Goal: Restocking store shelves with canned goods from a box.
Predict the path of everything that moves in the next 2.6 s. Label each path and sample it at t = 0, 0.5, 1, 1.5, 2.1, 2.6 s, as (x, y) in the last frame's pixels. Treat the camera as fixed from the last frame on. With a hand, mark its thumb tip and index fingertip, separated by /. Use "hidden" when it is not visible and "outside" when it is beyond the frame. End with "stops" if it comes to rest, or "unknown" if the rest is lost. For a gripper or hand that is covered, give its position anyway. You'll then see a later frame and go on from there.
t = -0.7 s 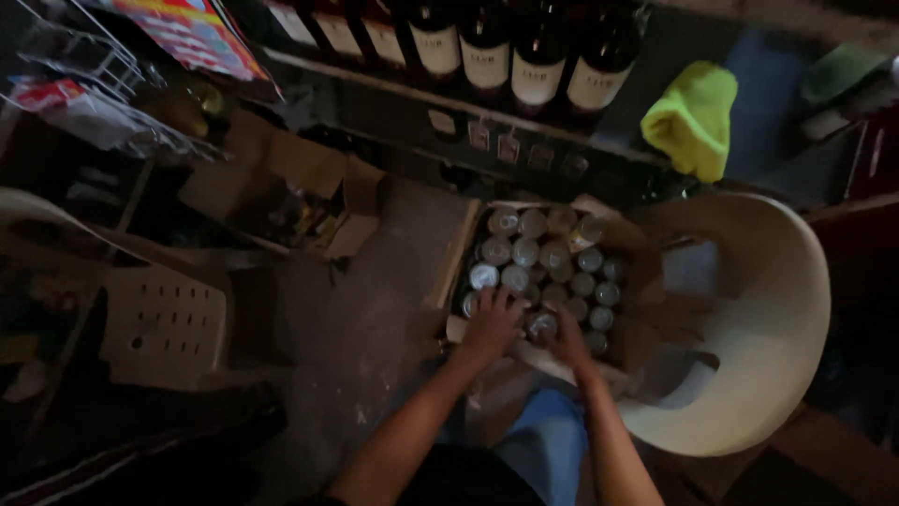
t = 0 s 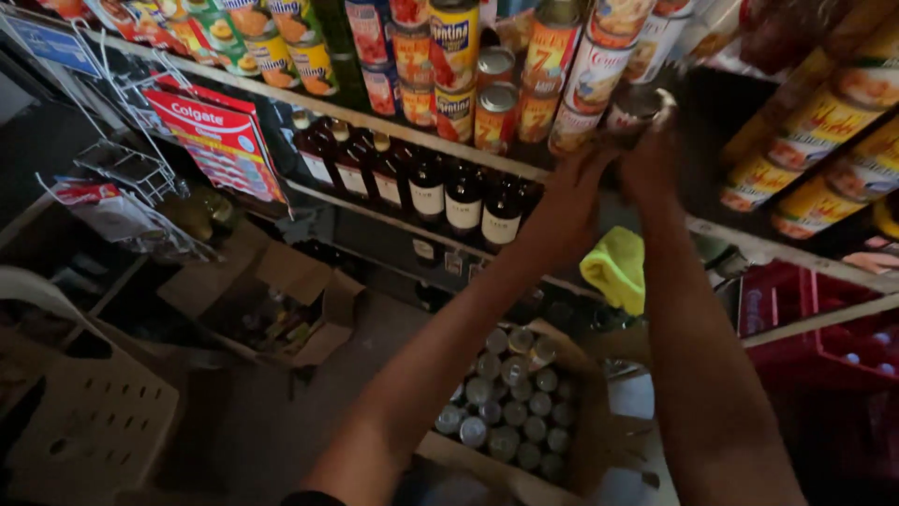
red and white labeled can: (635, 112) (689, 134) (692, 152) (695, 152) (689, 157) hidden
left hand: (599, 203)/(616, 147) (618, 208)/(629, 159) (655, 182)/(658, 154) (650, 185)/(657, 149) (664, 205)/(631, 154) (539, 447)/(542, 429)
right hand: (609, 126)/(665, 83) (660, 158)/(734, 117) (663, 185)/(719, 156) (661, 179)/(733, 146) (677, 215)/(716, 171) (556, 439)/(549, 437)

